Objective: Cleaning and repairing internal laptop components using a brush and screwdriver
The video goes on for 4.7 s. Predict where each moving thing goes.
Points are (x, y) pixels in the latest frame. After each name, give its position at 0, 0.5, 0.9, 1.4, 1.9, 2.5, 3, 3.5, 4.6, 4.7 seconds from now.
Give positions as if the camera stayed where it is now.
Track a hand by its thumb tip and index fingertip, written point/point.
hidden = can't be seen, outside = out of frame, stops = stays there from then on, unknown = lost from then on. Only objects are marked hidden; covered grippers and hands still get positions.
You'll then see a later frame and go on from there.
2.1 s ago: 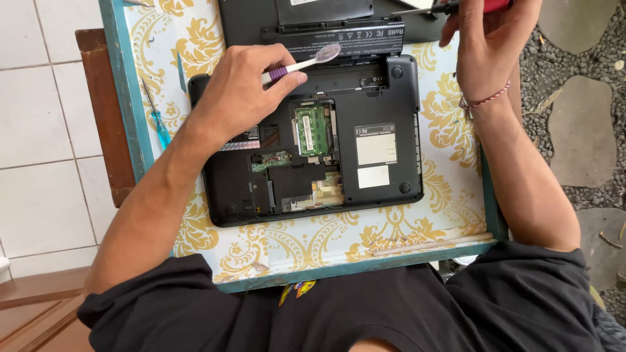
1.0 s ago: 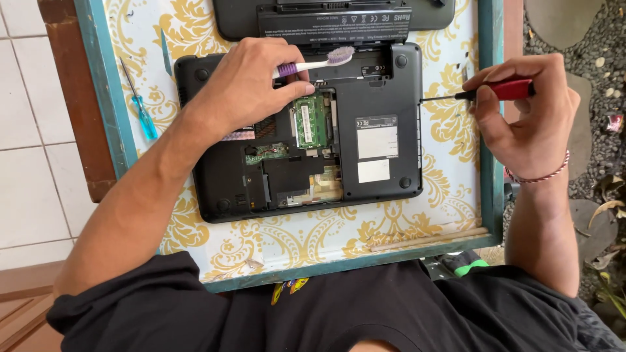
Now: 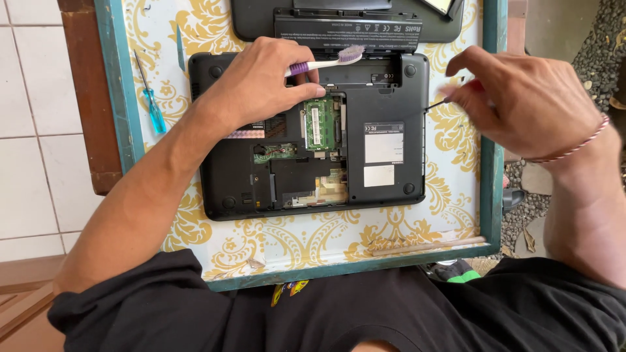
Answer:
purple and white toothbrush: (299, 68) (299, 68) (300, 67) (300, 67) (300, 67) (300, 67) (299, 67) (300, 67) (340, 104) (337, 100)
red-handled screwdriver: (458, 95) (461, 98) (464, 100) (467, 97) (469, 96) (466, 97) (470, 97) (470, 95) (438, 98) (440, 96)
left hand: (320, 91)/(310, 87) (321, 90)/(311, 86) (322, 90)/(311, 87) (323, 89)/(312, 87) (323, 90)/(312, 87) (323, 90)/(312, 85) (322, 90)/(311, 85) (323, 90)/(311, 87) (373, 123)/(369, 121) (368, 115)/(364, 119)
right hand: (446, 90)/(460, 71) (453, 95)/(461, 82) (460, 101)/(458, 80) (457, 116)/(469, 75) (448, 103)/(473, 83) (442, 116)/(466, 79) (459, 98)/(467, 80) (475, 101)/(466, 85) (429, 98)/(454, 78) (432, 96)/(463, 72)

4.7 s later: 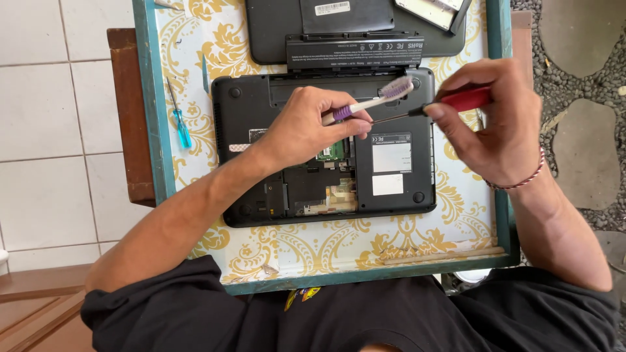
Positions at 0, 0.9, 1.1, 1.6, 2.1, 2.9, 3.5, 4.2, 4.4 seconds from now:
purple and white toothbrush: (341, 113) (344, 120) (343, 116) (323, 98) (279, 85) (305, 94) (300, 89) (305, 86) (305, 87)
red-handled screwdriver: (436, 107) (409, 138) (438, 117) (485, 91) (429, 149) (448, 130) (334, 160) (318, 196) (377, 164)
left hand: (370, 126)/(367, 130) (379, 120)/(379, 135) (374, 125)/(377, 134) (347, 102)/(342, 108) (304, 114)/(290, 91) (326, 116)/(301, 103) (316, 111)/(303, 105) (321, 113)/(312, 100) (322, 106)/(311, 101)
right hand: (429, 106)/(457, 83) (392, 131)/(386, 128) (418, 113)/(420, 105) (476, 97)/(482, 87) (398, 170)/(427, 147) (415, 162)/(453, 137) (330, 170)/(335, 149) (320, 204)/(317, 199) (377, 165)/(378, 164)

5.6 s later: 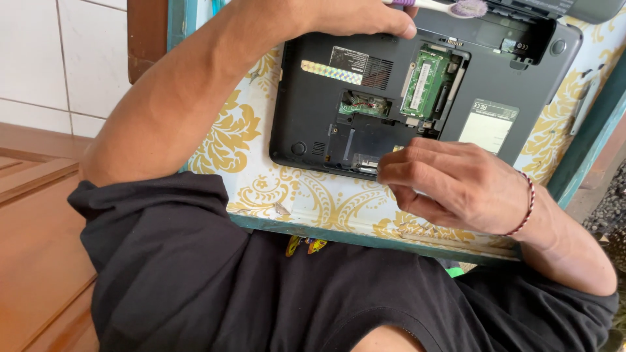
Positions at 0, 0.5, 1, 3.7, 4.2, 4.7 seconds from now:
right hand: (390, 194)/(381, 180) (362, 201)/(387, 179) (371, 209)/(386, 194) (382, 211)/(399, 177) (393, 190)/(394, 183) (554, 89)/(577, 78)

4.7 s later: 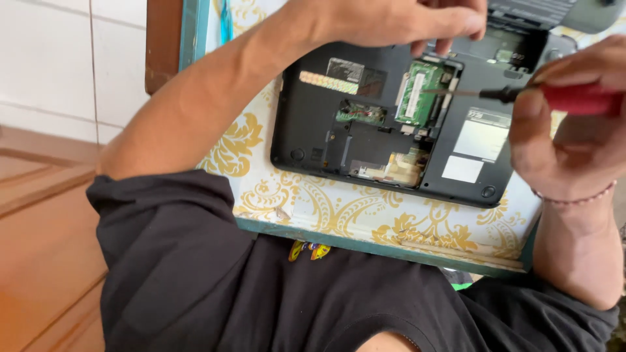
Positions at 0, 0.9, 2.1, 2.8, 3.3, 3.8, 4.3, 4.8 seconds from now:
red-handled screwdriver: (523, 96) outside (532, 41) outside (612, 82) outside (474, 170) (473, 193)
left hand: (478, 26)/(467, 42) outside/(481, 7) (516, 15)/(499, 37) (500, 29)/(481, 39) (472, 37)/(460, 44) (456, 66)/(456, 49) (418, 91)/(448, 50) (419, 92)/(449, 51)
right hand: (527, 91)/(549, 80) outside (518, 22)/(526, 21) outside (600, 93)/(617, 101) outside (485, 175)/(475, 176) (474, 197)/(479, 193)

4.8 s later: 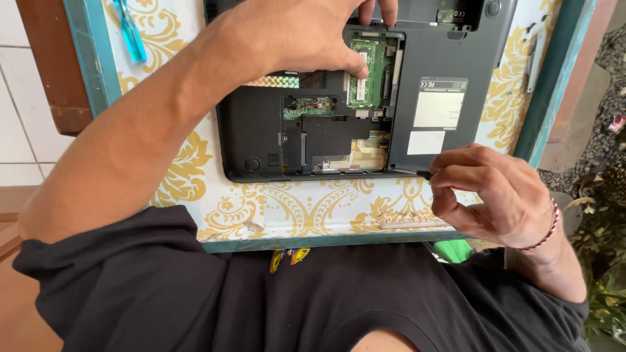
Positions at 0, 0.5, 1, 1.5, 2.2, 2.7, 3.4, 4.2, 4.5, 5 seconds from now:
red-handled screwdriver: (433, 177) (429, 176) (423, 187) (428, 183) (427, 187) (430, 188) (428, 188) (430, 189) (427, 188) (435, 185)
left hand: (362, 77)/(384, 27) (363, 75)/(385, 24) (362, 77)/(382, 25) (365, 77)/(384, 25) (363, 79)/(385, 27) (367, 78)/(389, 27) (369, 76)/(389, 27) (369, 74)/(388, 27) (376, 59)/(385, 26) (389, 20)/(385, 22)
right hand: (435, 181)/(439, 177) (434, 186)/(433, 178) (401, 201)/(418, 187) (416, 196)/(435, 172) (439, 215)/(423, 195) (431, 212)/(423, 193) (442, 206)/(423, 183) (438, 211)/(418, 190) (432, 208)/(416, 188) (412, 214)/(416, 185)

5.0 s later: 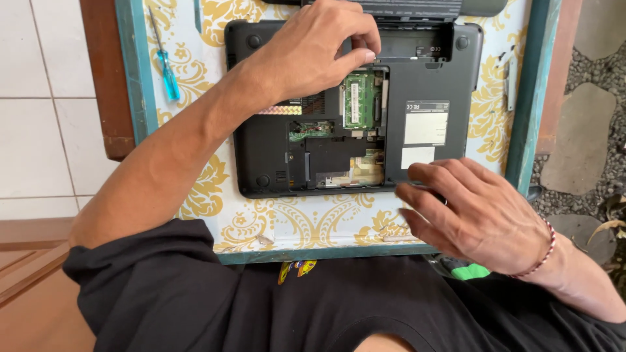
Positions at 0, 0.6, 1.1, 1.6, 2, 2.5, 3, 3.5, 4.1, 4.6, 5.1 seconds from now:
red-handled screwdriver: (419, 186) (413, 189) hidden hidden hidden (458, 172) (423, 183) (415, 187) (460, 186) (480, 133) (457, 109)
left hand: (371, 54)/(368, 56) (370, 54)/(370, 50) (363, 16)/(357, 20) (364, 33)/(362, 32) (362, 39)/(360, 40) (371, 48)/(369, 49) (369, 52)/(367, 52) (369, 51)/(366, 52) (390, 79)/(392, 74) (412, 126)/(405, 131) (425, 108)/(454, 79)
right hand: (401, 214)/(402, 187) (403, 205)/(412, 185) (413, 206)/(409, 190) (402, 201)/(414, 172) (405, 202)/(415, 180) (452, 174)/(454, 166) (422, 186)/(412, 172) (417, 205)/(405, 188) (454, 191)/(462, 173) (463, 140)/(494, 120) (438, 110)/(444, 88)

